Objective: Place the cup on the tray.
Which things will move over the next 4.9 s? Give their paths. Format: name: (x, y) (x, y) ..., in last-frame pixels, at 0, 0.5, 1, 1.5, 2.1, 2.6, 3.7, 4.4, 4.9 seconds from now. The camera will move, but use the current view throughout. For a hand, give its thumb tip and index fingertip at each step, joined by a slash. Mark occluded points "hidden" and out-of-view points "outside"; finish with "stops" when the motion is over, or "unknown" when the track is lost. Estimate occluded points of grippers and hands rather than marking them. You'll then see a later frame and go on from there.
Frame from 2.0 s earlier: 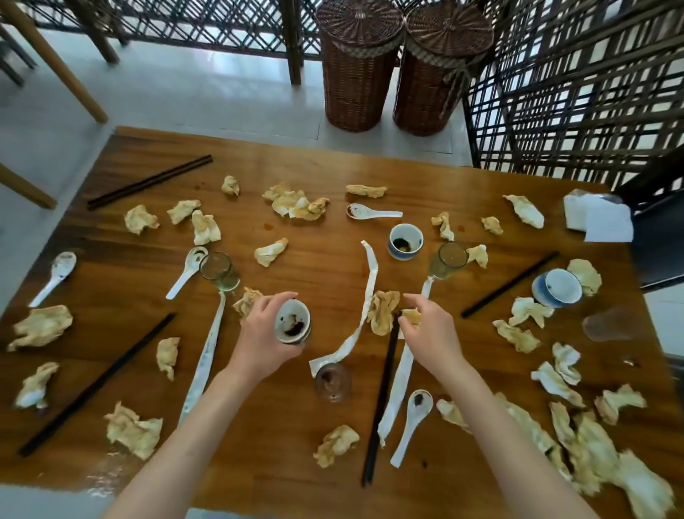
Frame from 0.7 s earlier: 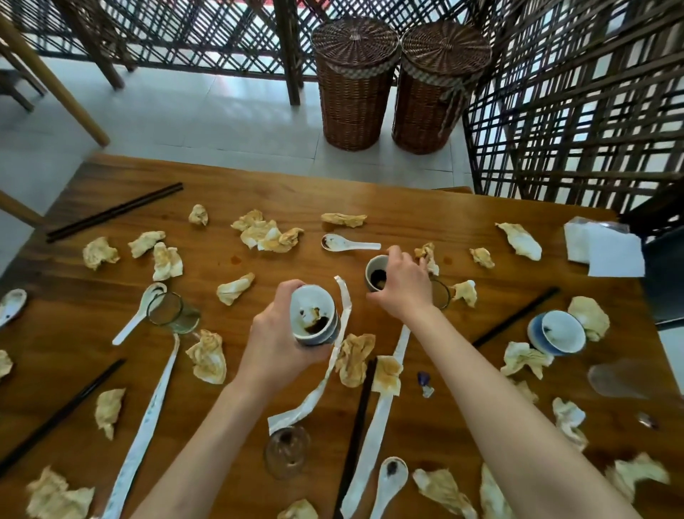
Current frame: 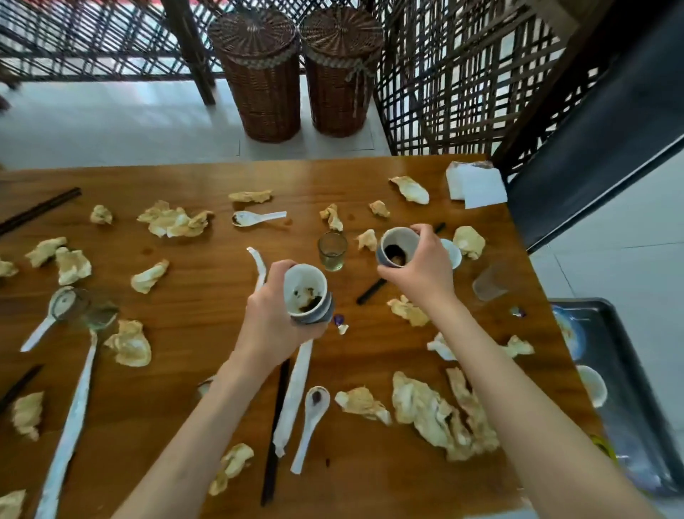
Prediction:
stack of blue and white ceramic cups: (307, 294) (421, 287) (422, 274) (419, 268) (526, 317) outside outside (612, 445) (608, 441)
blue and white cup with dark sauce: (398, 248) (454, 246) (451, 245) (454, 239) (588, 277) outside outside (630, 438) (629, 436)
blue and white ceramic cup: (451, 255) (451, 255) (438, 260) (440, 256) (558, 293) outside (683, 466) (621, 448) (620, 446)
left hand: (330, 327)/(304, 268) (418, 313)/(383, 268) (417, 309)/(386, 259) (409, 305)/(385, 252) (489, 341)/(466, 279) (671, 431)/(659, 378) (650, 476)/(631, 434) (580, 447)/(570, 414) (578, 444)/(568, 412)
right hand: (375, 264)/(409, 227) (431, 258)/(455, 225) (425, 270)/(449, 226) (428, 265)/(453, 221) (524, 296)/(564, 245) outside (644, 460)/(662, 426) (590, 441)/(602, 409) (588, 439)/(599, 406)

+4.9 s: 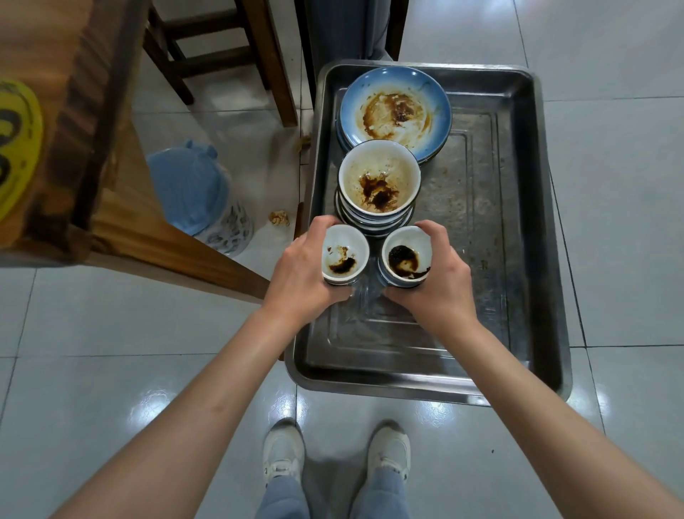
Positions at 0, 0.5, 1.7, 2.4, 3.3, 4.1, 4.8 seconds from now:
blue and white cup with dark sauce: (407, 255) (404, 255) (388, 254) stops
left hand: (357, 289)/(341, 228) (358, 292)/(344, 227) (355, 296)/(333, 200) unknown
right hand: (384, 287)/(413, 228) (377, 291)/(410, 224) (385, 291)/(426, 207) unknown

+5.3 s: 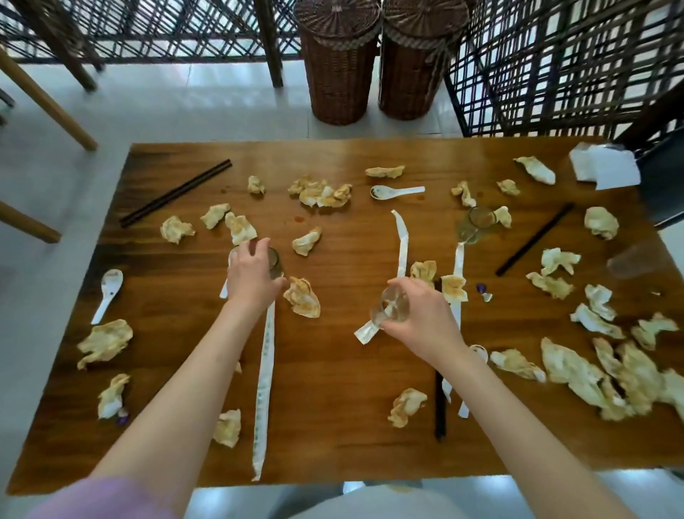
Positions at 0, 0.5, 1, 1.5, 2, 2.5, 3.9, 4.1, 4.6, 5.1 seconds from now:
clear drinking glass: (391, 305) (403, 309) (472, 305) (575, 303) (626, 304) outside outside outside outside outside
green-tinted drinking glass: (270, 262) (270, 261) (355, 251) (477, 238) (535, 261) (674, 297) outside outside outside outside
left hand: (284, 277)/(264, 238) (280, 269)/(262, 241) (375, 259)/(351, 230) (506, 249)/(483, 220) (563, 275)/(541, 241) outside outside outside outside outside
right hand: (378, 316)/(385, 283) (389, 317)/(402, 280) (463, 313)/(475, 278) (573, 313)/(579, 275) (626, 309)/(636, 275) outside outside outside outside outside

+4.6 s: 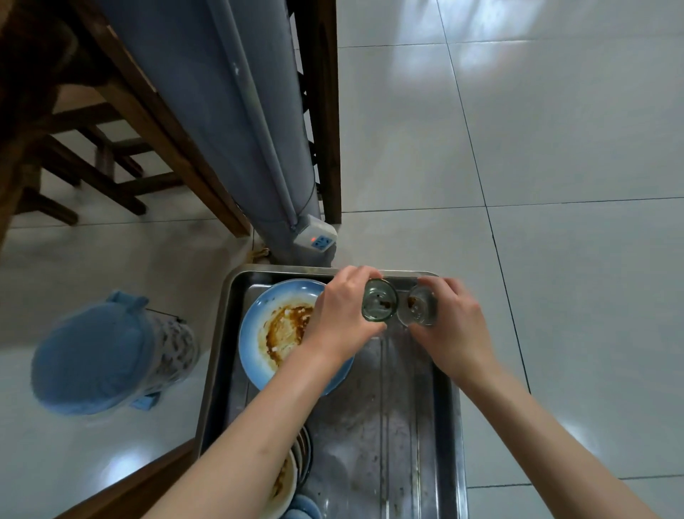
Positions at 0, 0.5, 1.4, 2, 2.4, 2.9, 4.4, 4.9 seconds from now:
left hand: (387, 322)/(381, 276) (387, 327)/(380, 283) (367, 323)/(360, 268) (92, 467)/(19, 269) unknown
right hand: (408, 321)/(414, 282) (411, 328)/(411, 286) (410, 336)/(415, 278) (275, 444)/(278, 278) unknown

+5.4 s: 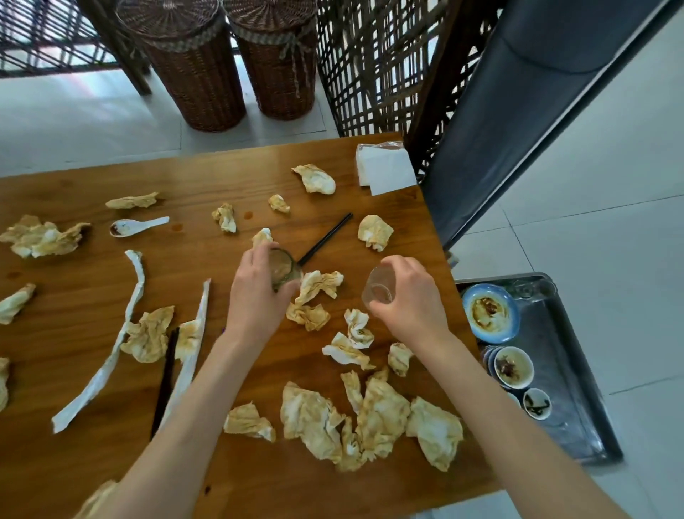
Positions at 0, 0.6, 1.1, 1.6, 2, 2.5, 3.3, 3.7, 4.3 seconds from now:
green-tinted drinking glass: (282, 269) (506, 288) (568, 314) (547, 315) (541, 312) (534, 314) stops
clear drinking glass: (379, 286) (588, 321) (638, 337) (585, 323) (561, 314) (555, 312) stops
left hand: (296, 279)/(275, 242) (529, 306)/(519, 266) (594, 331)/(580, 298) (563, 328)/(551, 303) (552, 323)/(542, 300) (541, 323)/(535, 301) (538, 322)/(533, 299) stops
right hand: (368, 299)/(380, 257) (588, 334)/(588, 299) (638, 341)/(637, 313) (582, 327)/(584, 307) (559, 318)/(564, 295) (554, 318)/(558, 290) stops

